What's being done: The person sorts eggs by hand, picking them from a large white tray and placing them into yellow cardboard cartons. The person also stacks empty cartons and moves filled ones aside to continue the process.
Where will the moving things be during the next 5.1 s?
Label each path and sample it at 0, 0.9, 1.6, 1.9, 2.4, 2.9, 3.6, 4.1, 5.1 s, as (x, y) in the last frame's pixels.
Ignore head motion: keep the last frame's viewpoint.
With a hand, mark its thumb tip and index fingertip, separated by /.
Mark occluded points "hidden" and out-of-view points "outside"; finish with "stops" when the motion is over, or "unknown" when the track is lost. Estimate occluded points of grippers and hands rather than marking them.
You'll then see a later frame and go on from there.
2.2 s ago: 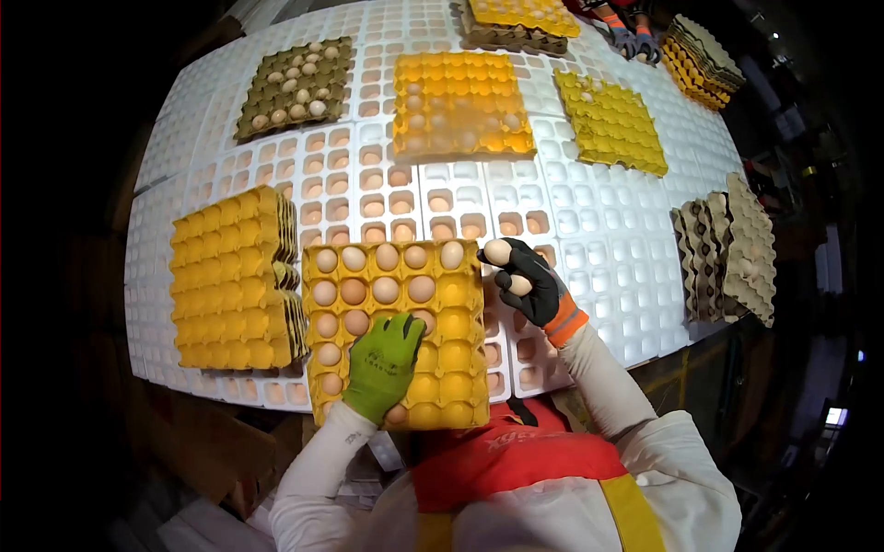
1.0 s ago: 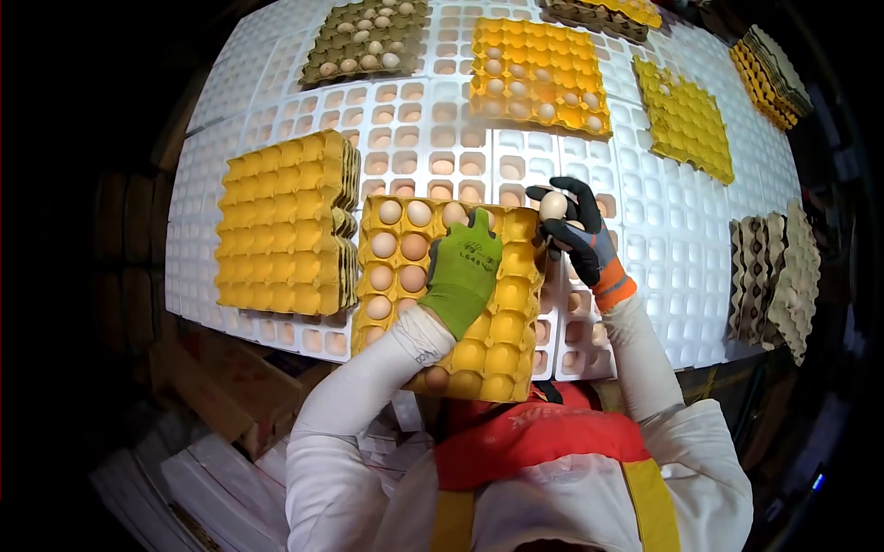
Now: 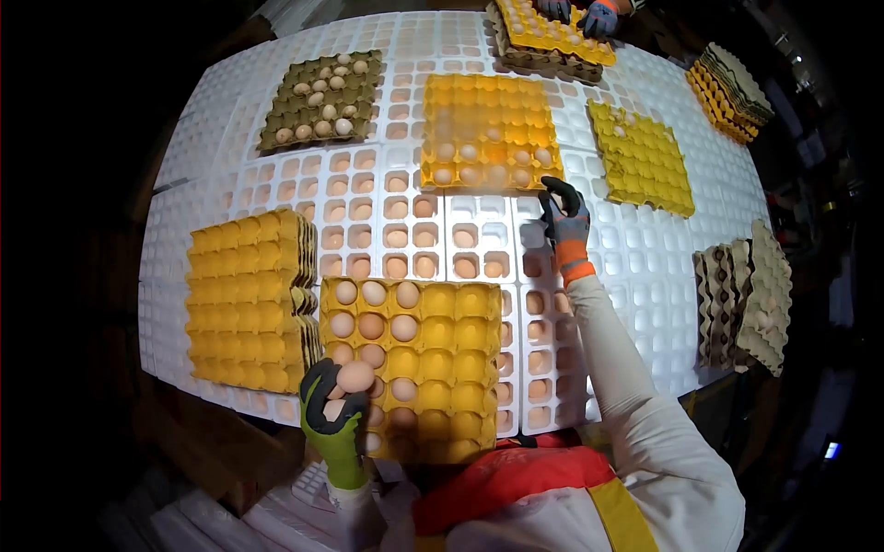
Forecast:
handful of brown eggs: (349, 384) (333, 387) (459, 350) (580, 410) (599, 382) (604, 379) hidden hidden hidden
handful of pale eggs: hidden (424, 292) (496, 326) (626, 371) (630, 335) (626, 324) hidden hidden hidden
handful of brown eggs: hidden hidden hidden hidden hidden hidden (369, 449) (366, 454) (301, 449)
handful of brown and white eggs: hidden hidden hidden hidden hidden hidden (403, 447) (431, 435) (447, 398)
left hand: (360, 394)/(340, 370) (333, 394)/(324, 374) (470, 377)/(464, 335) (581, 425)/(575, 401) (611, 390)/(611, 369) (610, 409)/(622, 389) (364, 462)/(362, 446) (366, 463)/(363, 445) (306, 451)/(295, 425)
right hand: (535, 199)/(541, 185) (421, 310)/(417, 289) (494, 349)/(492, 319) (629, 375)/(630, 362) (627, 337)/(634, 320) (623, 345)/(623, 335) (413, 461)/(408, 446) (410, 447)/(407, 433) (452, 393)/(430, 366)

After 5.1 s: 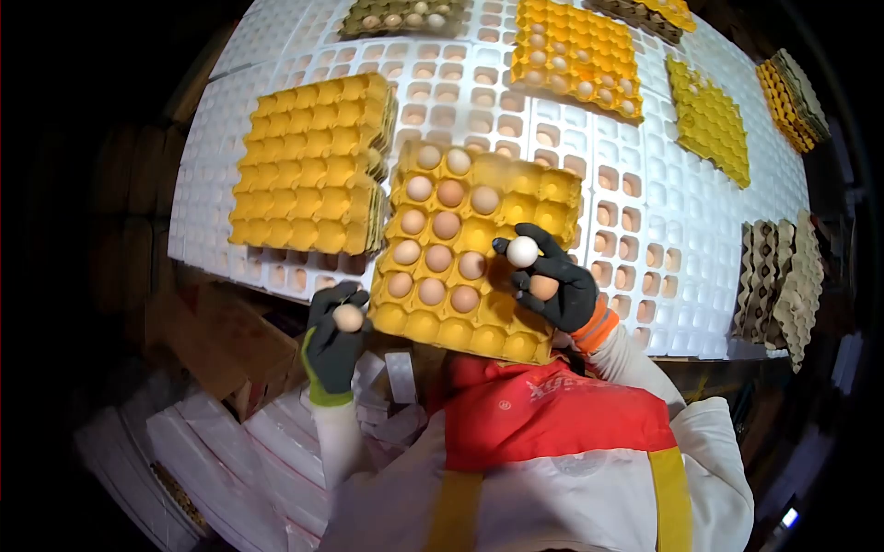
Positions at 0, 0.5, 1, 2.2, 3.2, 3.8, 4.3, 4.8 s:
handful of brown eggs: (348, 317) (398, 292) (414, 306) (703, 294) hidden hidden hidden hidden
handful of brown and white eggs: (532, 268) (468, 269) (528, 326) (702, 320) hidden hidden hidden hidden
handful of brown eggs: hidden hidden (409, 264) hidden (408, 253) (404, 251) (402, 258) (386, 174)
handful of brown eggs: hidden hidden (472, 277) hidden (473, 268) (454, 205) (398, 192) (548, 246)
left hand: (354, 318)/(346, 289) (397, 306)/(405, 281) (423, 319)/(428, 286) (699, 302)/(707, 284) (438, 278)/(445, 255) (421, 255)/(391, 259) (411, 274)/(394, 252) (401, 198)/(407, 174)
right hand: (540, 260)/(518, 231) (470, 314)/(471, 296) (532, 337)/(519, 304) (699, 317)/(705, 308) (464, 289)/(474, 248) (458, 224)/(441, 188) (422, 231)/(402, 207) (555, 242)/(527, 231)

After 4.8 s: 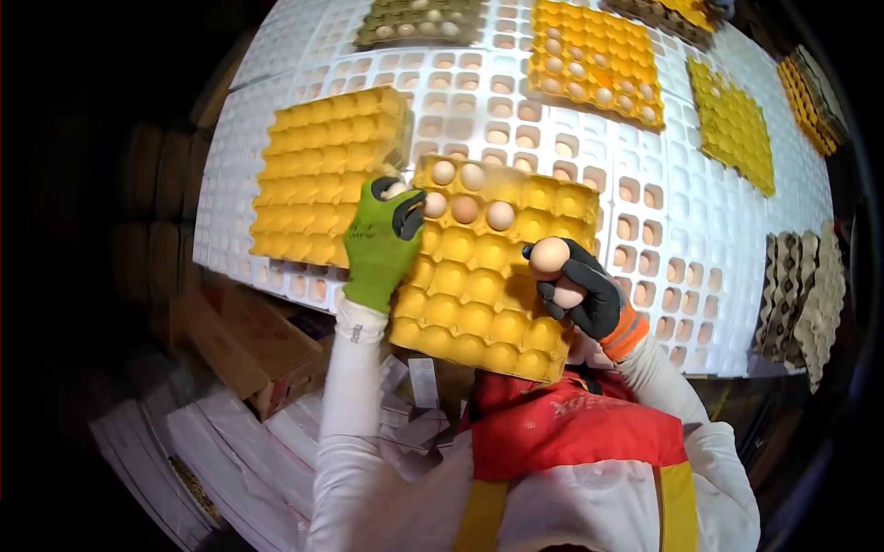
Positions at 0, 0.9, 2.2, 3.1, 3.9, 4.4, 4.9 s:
yellow cardboard egg tray: (495, 265) (495, 265) (495, 265) (495, 265) (495, 265) (499, 265) (434, 205)
handful of brown eggs: (557, 270) (726, 246) hidden hidden hidden hidden hidden
handful of brown eggs: (450, 207) (450, 207) (467, 214) (445, 177) (607, 133) hidden hidden
handful of pale eggs: (500, 215) (500, 215) (519, 158) (585, 133) (659, 168) hidden hidden
left hand: (413, 217)/(418, 193) (695, 247)/(699, 236) (461, 231)/(461, 200) (448, 180)/(462, 155) (616, 128)/(630, 115) (414, 282)/(395, 267) (310, 254)/(291, 225)
right hand: (566, 264)/(539, 252) (714, 231)/(717, 212) (491, 175)/(497, 137) (580, 134)/(592, 100) (659, 158)/(659, 148) (633, 198)/(629, 182) (536, 266)/(568, 203)

